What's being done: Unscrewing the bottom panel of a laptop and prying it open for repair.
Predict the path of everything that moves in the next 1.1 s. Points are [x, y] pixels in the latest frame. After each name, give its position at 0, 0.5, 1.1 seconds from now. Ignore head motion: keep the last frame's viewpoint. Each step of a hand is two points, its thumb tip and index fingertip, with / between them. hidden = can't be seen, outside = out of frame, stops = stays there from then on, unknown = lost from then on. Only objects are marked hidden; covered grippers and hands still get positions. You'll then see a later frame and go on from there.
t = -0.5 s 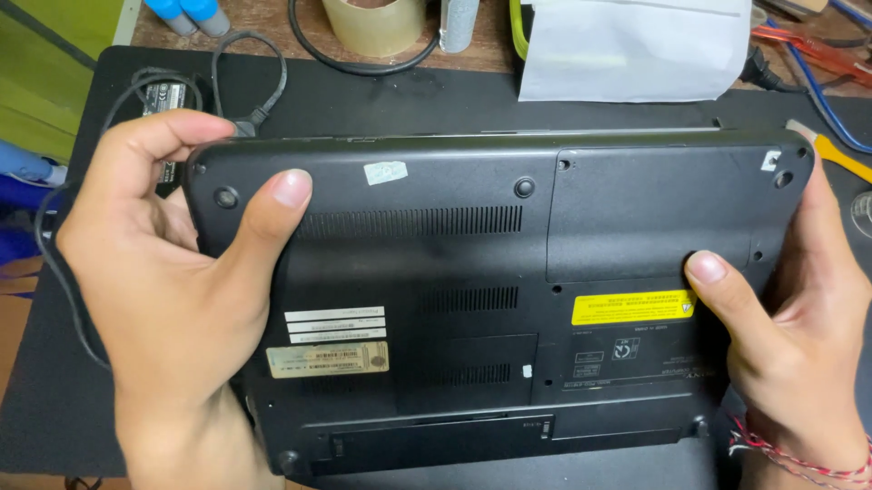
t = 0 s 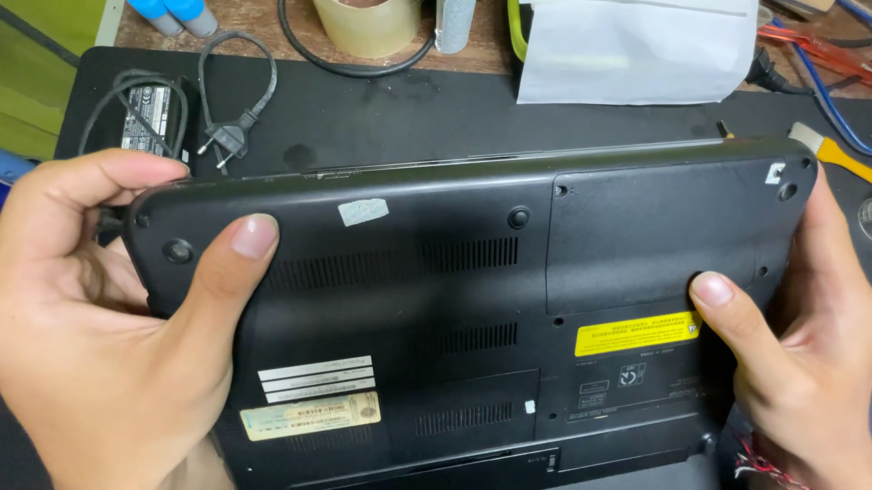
right hand: [707, 270]/[755, 142] [706, 272]/[765, 148] [714, 284]/[800, 154]

